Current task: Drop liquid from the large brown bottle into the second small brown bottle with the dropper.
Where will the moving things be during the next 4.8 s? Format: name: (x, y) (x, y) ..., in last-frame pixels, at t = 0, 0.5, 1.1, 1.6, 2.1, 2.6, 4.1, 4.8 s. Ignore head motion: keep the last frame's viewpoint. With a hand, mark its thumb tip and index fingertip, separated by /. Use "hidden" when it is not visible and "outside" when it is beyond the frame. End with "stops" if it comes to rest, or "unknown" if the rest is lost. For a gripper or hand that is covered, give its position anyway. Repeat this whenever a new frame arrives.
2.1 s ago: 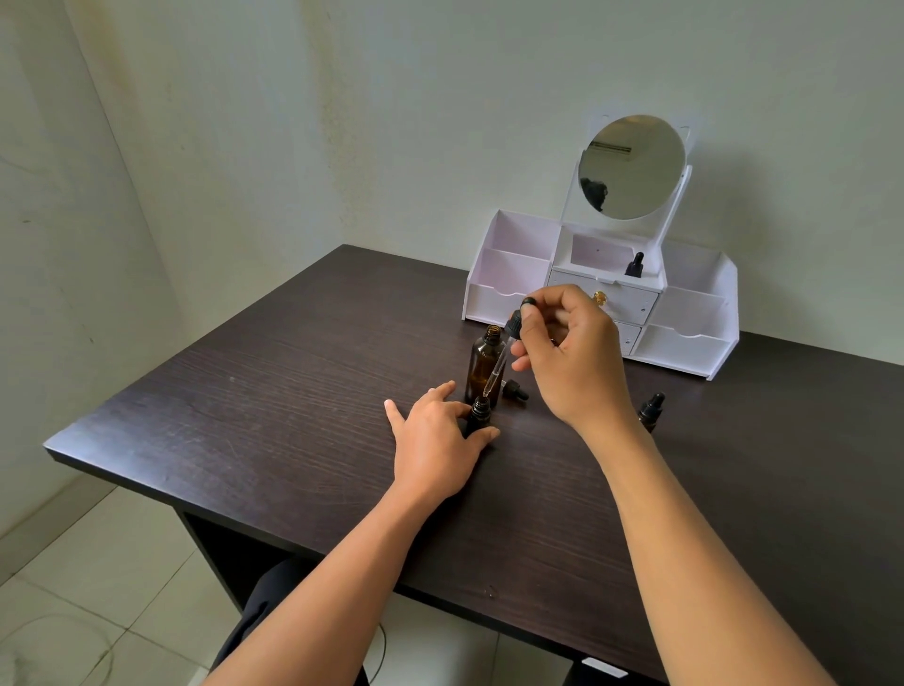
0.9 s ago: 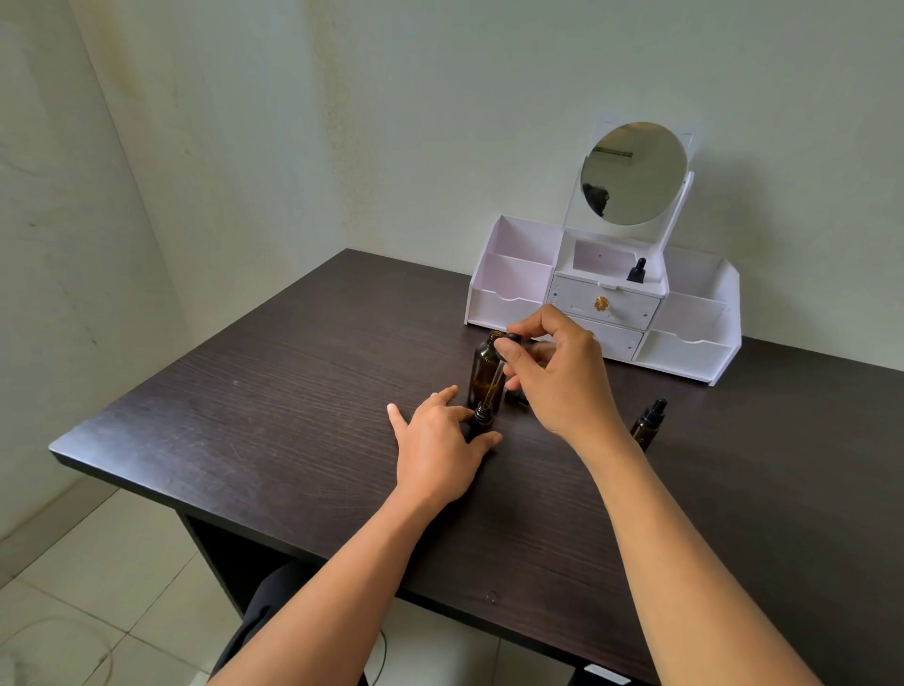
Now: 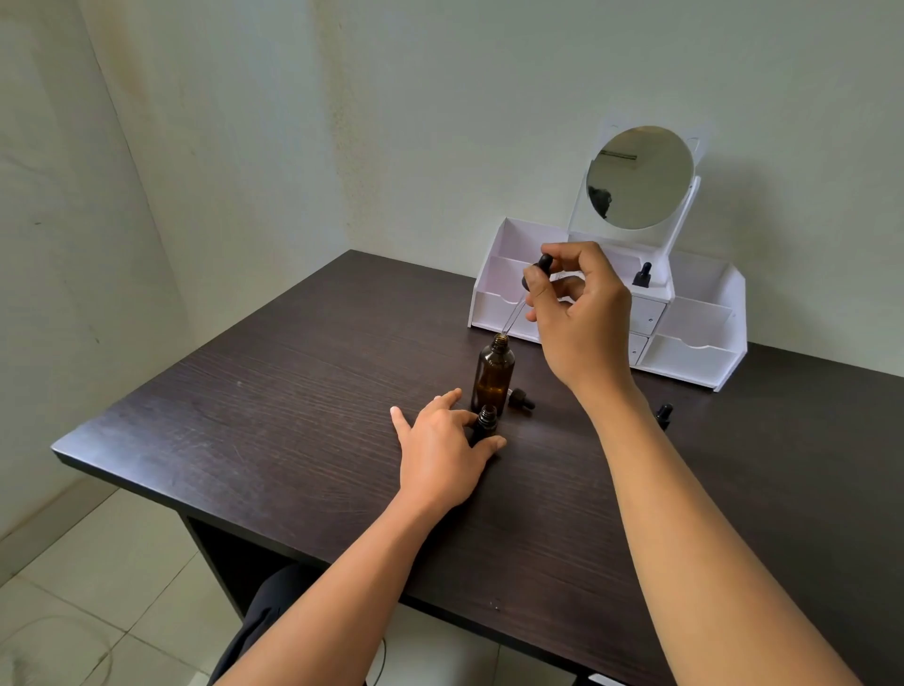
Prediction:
large dropper with black cap: (534, 279) (505, 328) (501, 339) (500, 339) (501, 336) (510, 303) (516, 352) (513, 355)
right hand: (531, 266)/(541, 250) (513, 313)/(506, 310) (508, 320)/(504, 319) (502, 319)/(501, 313) (502, 312)/(505, 301) (517, 285)/(515, 285) (524, 335)/(526, 340) (503, 348)/(518, 343)

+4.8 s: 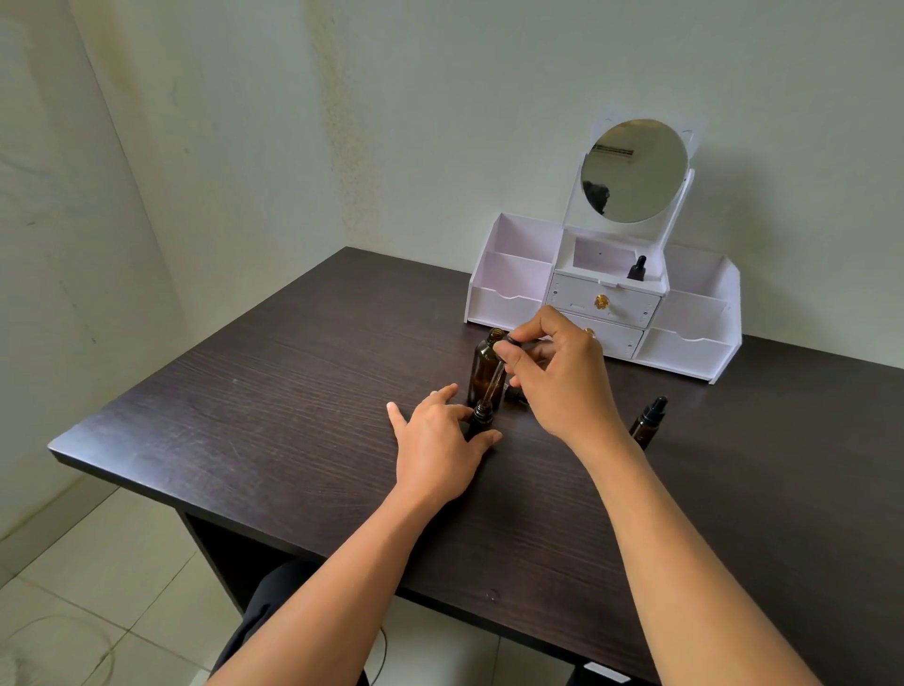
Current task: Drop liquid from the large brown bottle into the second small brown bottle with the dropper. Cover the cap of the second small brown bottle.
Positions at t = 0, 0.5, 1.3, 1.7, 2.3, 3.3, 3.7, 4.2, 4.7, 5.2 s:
large dropper with black cap: (507, 349) (511, 332) (525, 269) (510, 294) (495, 332) stops
small brown bottle: (476, 424) (476, 424) (476, 424) (476, 424) (476, 424) (476, 426) (478, 426) (476, 428) (474, 427) (529, 401)
small black dropper cap: (514, 395) (514, 395) (514, 395) (514, 395) (517, 393) (482, 406) (484, 406) (483, 405) (484, 401) (543, 371)
left hand: (495, 424)/(471, 403) (496, 424)/(473, 404) (495, 424)/(471, 403) (496, 424)/(471, 401) (496, 423)/(472, 401) (494, 424)/(477, 408) (495, 424)/(475, 407) (494, 424)/(477, 406) (492, 424)/(479, 404) (506, 414)/(461, 378)
right hand: (497, 342)/(512, 337) (504, 325)/(520, 313) (515, 263)/(531, 247) (508, 279)/(527, 247) (518, 392)/(519, 380) (467, 387)/(491, 396) (475, 373)/(477, 352) (468, 397)/(478, 356) (468, 401)/(473, 387) (526, 367)/(529, 359)

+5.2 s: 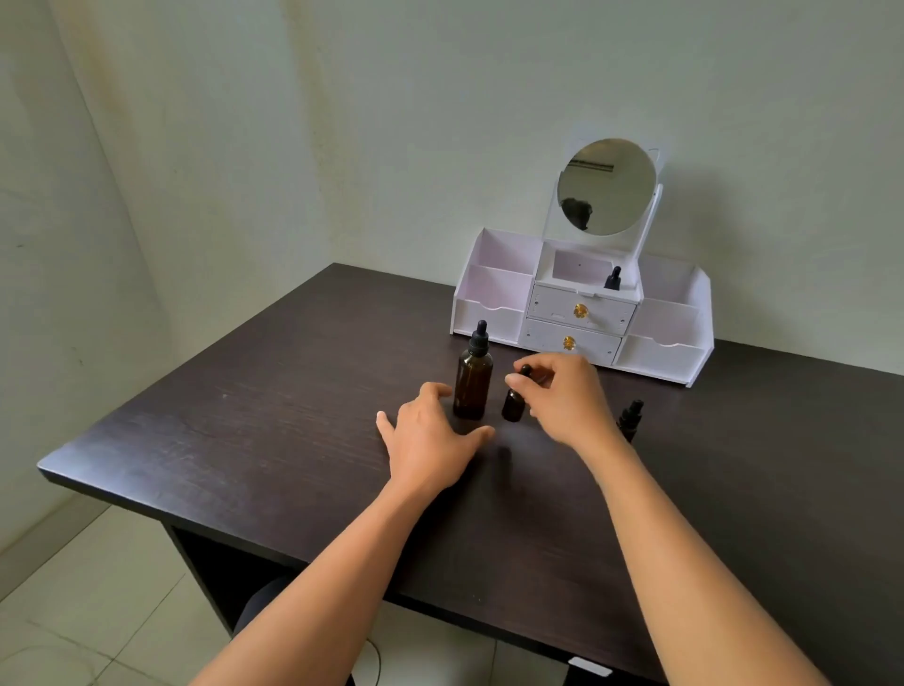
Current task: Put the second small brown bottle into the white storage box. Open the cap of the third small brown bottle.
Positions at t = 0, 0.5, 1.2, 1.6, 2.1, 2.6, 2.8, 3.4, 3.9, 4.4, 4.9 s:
small brown bottle: (513, 406) (602, 260) (590, 276) stops
small black dropper cap: (524, 376) (618, 238) (599, 257) (594, 261) (590, 273) stops
small brown bottle: (624, 431) (624, 431) (624, 431) (624, 431) (624, 431) (620, 435) (600, 433) (458, 434) stops
small black dropper cap: (633, 413) (633, 413) (633, 413) (633, 413) (633, 413) (635, 410) (613, 407) (467, 410) stops
left hand: (491, 420)/(447, 386) (489, 389)/(459, 368) (487, 387)/(456, 364) (488, 386)/(456, 362) (487, 389)/(456, 366) (484, 394)/(455, 368) (482, 397)/(440, 356) (485, 436)/(459, 416) (483, 436)/(468, 418) (482, 436)/(466, 425) (481, 437)/(463, 427)
right hand: (509, 374)/(511, 365) (619, 232)/(617, 222) (596, 258)/(589, 259) (588, 265)/(589, 257) (629, 243)/(632, 232) (618, 414)/(622, 393) (599, 414)/(600, 398) (452, 412)/(466, 399) (456, 411)/(452, 381) (461, 412)/(452, 354) (462, 396)/(451, 364)

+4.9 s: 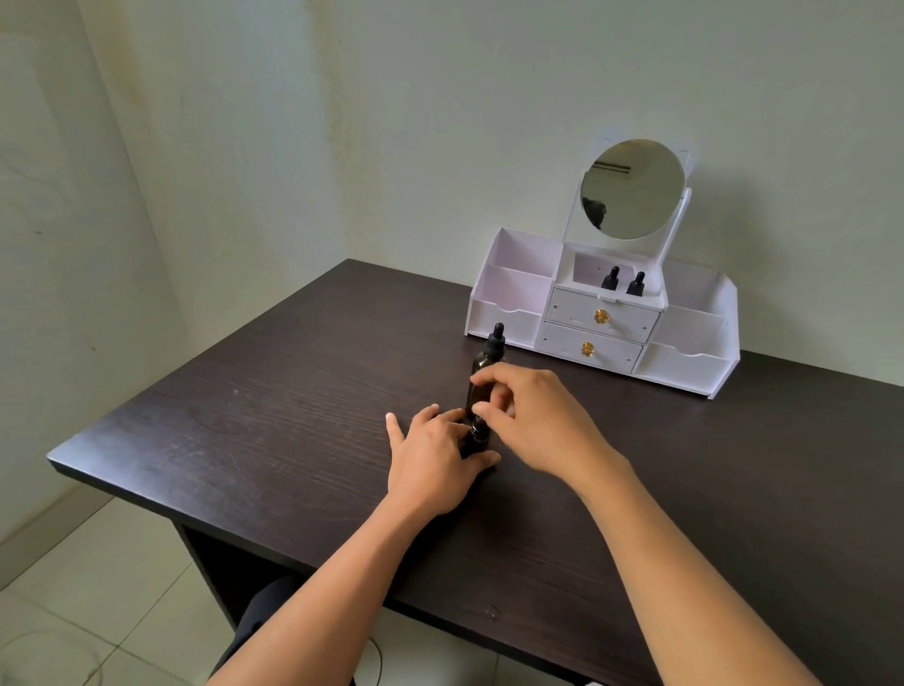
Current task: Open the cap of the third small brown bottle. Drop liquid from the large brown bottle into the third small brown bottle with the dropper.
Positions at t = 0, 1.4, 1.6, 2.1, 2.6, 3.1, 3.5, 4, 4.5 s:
small black dropper cap: (483, 419) (519, 402) stops
right hand: (478, 404)/(468, 370) (526, 400)/(533, 387) (527, 347)/(527, 347) (502, 325)/(498, 325) (502, 325)/(500, 320) (501, 327)/(500, 316) (498, 327)/(498, 320) (492, 329)/(496, 315) (492, 327)/(497, 310)

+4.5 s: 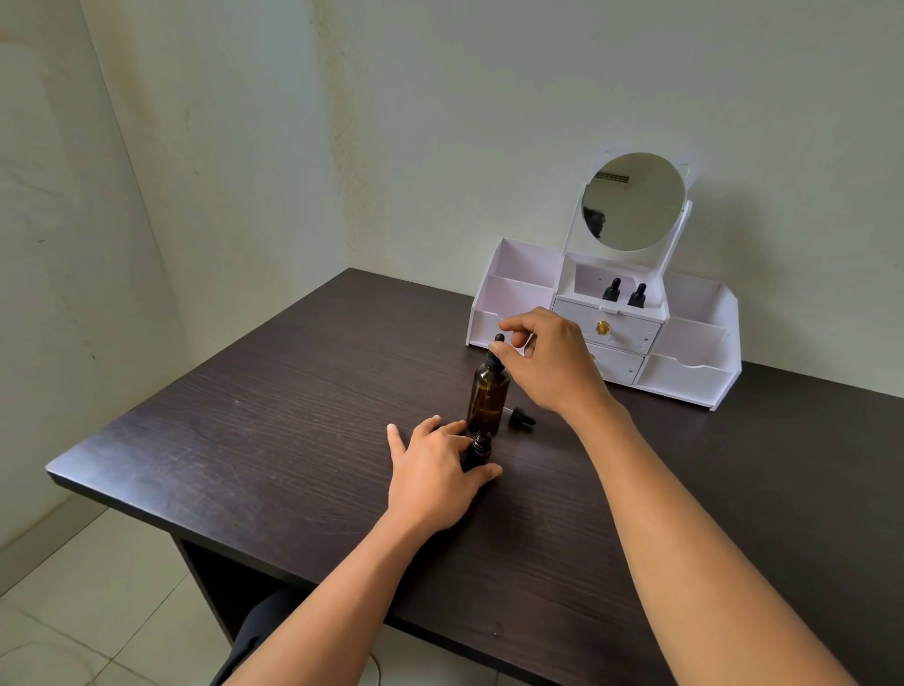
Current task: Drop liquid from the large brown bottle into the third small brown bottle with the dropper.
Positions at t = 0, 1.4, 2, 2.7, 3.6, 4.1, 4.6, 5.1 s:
large dropper with black cap: (494, 359) (532, 296) (509, 364) (503, 379) (507, 363) (530, 298) (501, 328) (497, 335)
right hand: (494, 339)/(499, 322) (545, 277)/(544, 279) (517, 351)/(517, 350) (510, 362)/(508, 363) (500, 358)/(507, 334) (525, 298)/(533, 275) (507, 320)/(499, 313) (497, 328)/(497, 306)

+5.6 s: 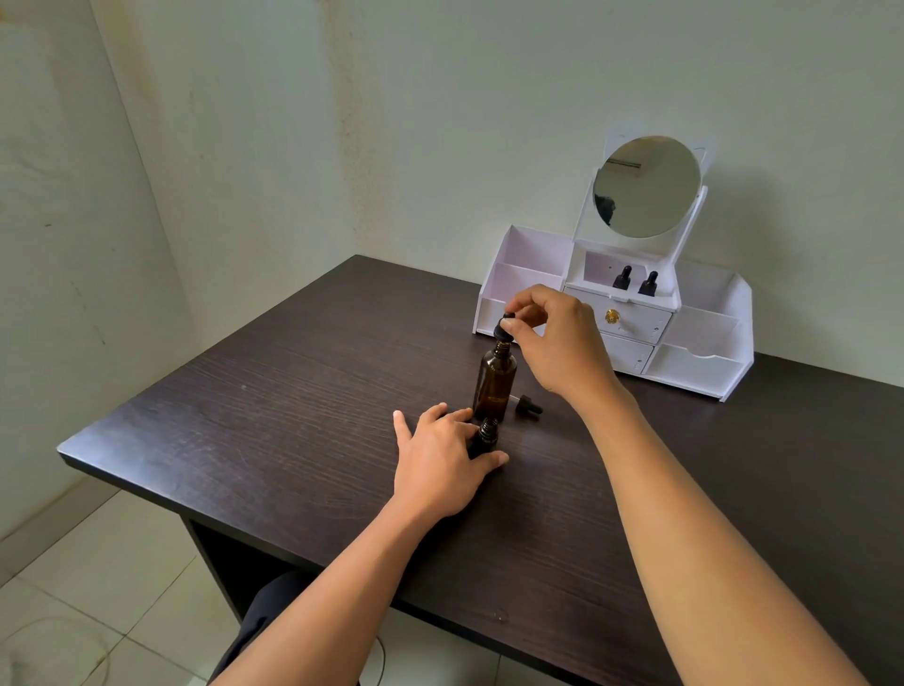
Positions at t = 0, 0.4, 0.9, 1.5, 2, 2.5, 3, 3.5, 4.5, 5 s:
large dropper with black cap: (504, 331) (502, 337) (503, 344) (502, 347) (503, 347) (502, 346) (507, 322) (552, 280) (516, 363) (514, 363)
right hand: (508, 319)/(507, 310) (503, 322)/(504, 305) (505, 325)/(504, 318) (502, 327)/(505, 326) (507, 325)/(508, 331) (504, 324)/(509, 317) (514, 306)/(516, 305) (568, 259)/(570, 257) (523, 344)/(525, 347) (509, 354)/(517, 338)

